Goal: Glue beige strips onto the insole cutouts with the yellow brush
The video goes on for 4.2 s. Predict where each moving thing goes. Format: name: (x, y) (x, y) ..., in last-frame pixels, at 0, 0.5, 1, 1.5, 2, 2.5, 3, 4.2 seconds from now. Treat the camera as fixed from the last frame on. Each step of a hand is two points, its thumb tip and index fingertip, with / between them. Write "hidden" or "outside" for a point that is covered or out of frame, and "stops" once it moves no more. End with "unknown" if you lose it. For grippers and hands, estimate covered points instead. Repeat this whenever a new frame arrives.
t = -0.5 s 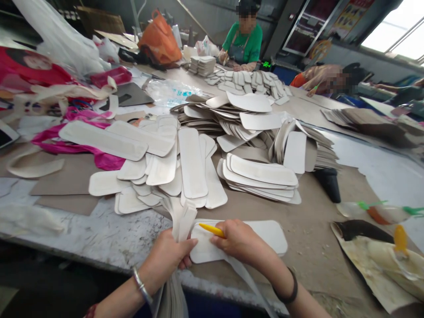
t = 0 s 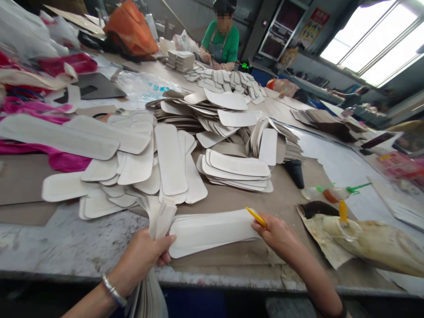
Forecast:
yellow glue brush: (258, 218) (249, 215) (254, 213) (262, 224) (263, 224) (268, 227) (272, 233) (268, 234)
bundle of beige strips: (155, 237) (156, 234) (158, 233) (155, 238) (140, 244) (137, 242) (133, 241) (124, 239)
white insole cutout: (213, 232) (213, 232) (213, 232) (213, 232) (206, 238) (202, 236) (204, 237) (204, 239)
beige strip: (213, 231) (205, 235) (206, 236) (212, 232) (213, 231) (204, 234) (204, 234) (210, 238)
left hand: (180, 234)/(171, 248) (178, 236)/(169, 247) (180, 235)/(170, 250) (178, 236)/(172, 246) (168, 236)/(163, 243) (167, 235)/(164, 238) (163, 232)/(158, 240) (152, 237)/(156, 235)
right hand: (255, 223)/(254, 228) (251, 219)/(254, 223) (253, 215)/(257, 219) (261, 224)/(255, 226) (254, 225)/(254, 232) (255, 223)/(254, 231) (252, 231)/(259, 245) (249, 230)/(256, 257)

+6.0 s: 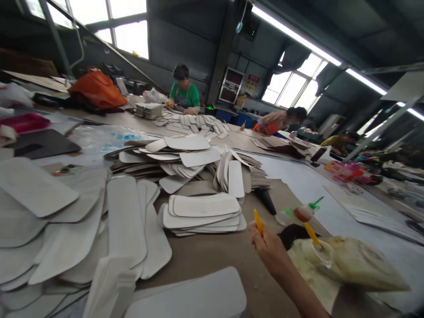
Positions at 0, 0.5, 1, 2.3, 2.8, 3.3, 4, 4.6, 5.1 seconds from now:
yellow glue brush: (259, 225) (230, 280) (217, 312) (347, 252) (344, 258) (357, 297) outside (209, 316) (256, 311)
right hand: (251, 226)/(252, 236) (223, 268)/(218, 281) (202, 307)/(207, 309) (335, 249)/(335, 253) (334, 257)/(331, 257) (339, 277)/(343, 288) (192, 311)/(195, 310) (196, 314)/(201, 309) (244, 305)/(244, 301)

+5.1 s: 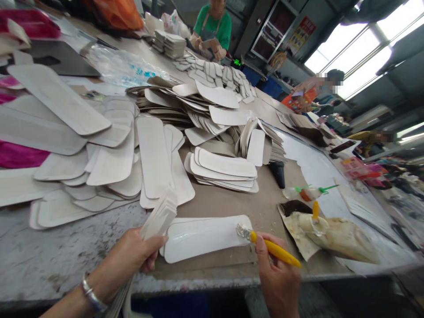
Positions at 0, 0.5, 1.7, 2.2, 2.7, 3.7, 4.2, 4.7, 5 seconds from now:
yellow glue brush: (267, 246) (273, 245) (264, 248) (277, 250) (259, 249) (211, 246) (264, 236) (200, 228) (193, 225)
bundle of beige strips: (154, 228) (154, 227) (150, 229) (149, 229) (131, 244) (137, 259) (125, 256) (142, 245) (142, 241)
beige strip: hidden hidden hidden hidden hidden (185, 236) (231, 254) (212, 256) (213, 253)
left hand: (169, 235)/(155, 255) (169, 236)/(155, 256) (170, 236)/(156, 256) (166, 238)/(155, 250) (153, 255)/(149, 263) (170, 271)/(161, 279) (155, 262)/(153, 257) (164, 245)/(150, 261) (164, 242)/(150, 260)
right hand: (259, 240)/(256, 237) (269, 241)/(266, 236) (260, 244)/(258, 240) (269, 246)/(269, 239) unknown

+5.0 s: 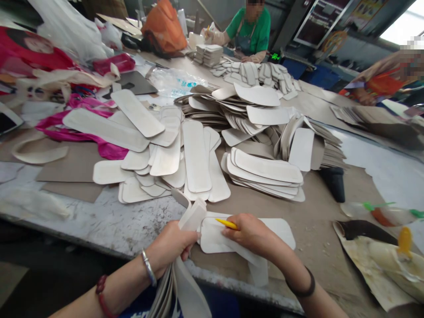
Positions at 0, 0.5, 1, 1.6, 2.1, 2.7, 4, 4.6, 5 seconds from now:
yellow glue brush: (229, 224) (225, 225) (283, 238) (273, 232) (289, 233) (316, 246) (278, 246) (252, 239) (240, 243)
bundle of beige strips: (187, 228) (192, 228) (186, 227) (186, 224) (188, 222) (187, 226) (157, 218) (154, 220) (185, 225)
white insole cutout: (247, 235) (247, 235) (247, 235) (247, 235) (247, 235) (247, 244) (157, 134) stops
beige strip: (250, 257) (250, 258) (234, 238) (231, 238) (235, 239) (243, 241) (157, 134) stops
left hand: (204, 233)/(192, 247) (209, 232)/(197, 243) (202, 230)/(185, 246) (201, 231)/(190, 243) (202, 229)/(189, 242) (206, 229)/(189, 246) (178, 213)/(156, 237) (173, 236)/(170, 240) (197, 235)/(185, 249)
right hand: (226, 231)/(232, 240) (224, 231)/(227, 235) (276, 238)/(274, 243) (273, 236)/(274, 238) (290, 238)/(292, 240) (289, 239)/(292, 247) (302, 230)/(268, 227) (249, 226)/(244, 232) (235, 231)/(234, 238)

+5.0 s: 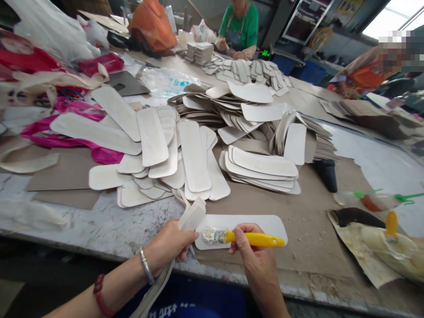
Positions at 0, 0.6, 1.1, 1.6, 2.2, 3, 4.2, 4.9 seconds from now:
yellow glue brush: (243, 238) (297, 244) (269, 263) (252, 265) (240, 256) (293, 248) (312, 281) (263, 262)
bundle of beige strips: (187, 225) (187, 223) (185, 225) (185, 224) (186, 224) (186, 225) (190, 242) (199, 251)
left hand: (200, 234)/(189, 248) (203, 234)/(192, 252) (202, 236)/(193, 255) (203, 238)/(194, 255) (199, 239)/(194, 255) (201, 239)/(194, 256) (210, 259)/(199, 261) (221, 265)/(209, 288)
right hand: (237, 227)/(236, 234) (288, 235)/(289, 239) (267, 254)/(262, 246) (245, 261)/(241, 250) (241, 248)/(232, 247) (289, 243)/(283, 240) (308, 271)/(295, 282) (259, 259)/(250, 249)

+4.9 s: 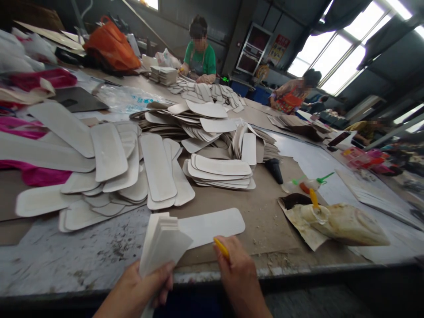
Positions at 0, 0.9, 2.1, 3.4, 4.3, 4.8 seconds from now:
yellow glue brush: (223, 250) (224, 243) (216, 253) (237, 238) (187, 225) (183, 224)
bundle of beige strips: (158, 252) (151, 250) (159, 261) (150, 223) (152, 221) (156, 221)
white insole cutout: (204, 228) (201, 228) (208, 237) stops
beige strip: hidden hidden (194, 242) (216, 252) (216, 259) (216, 260)
left hand: (179, 258)/(169, 287) (166, 251)/(167, 253) (181, 264)/(183, 268) (164, 232)/(153, 245) (166, 229)/(157, 242) (171, 227)/(160, 240)
right hand: (219, 248)/(212, 242) (234, 249)/(219, 231) (197, 238)/(198, 248) (218, 243)/(221, 253) (183, 228)/(185, 231) (182, 228)/(184, 231)

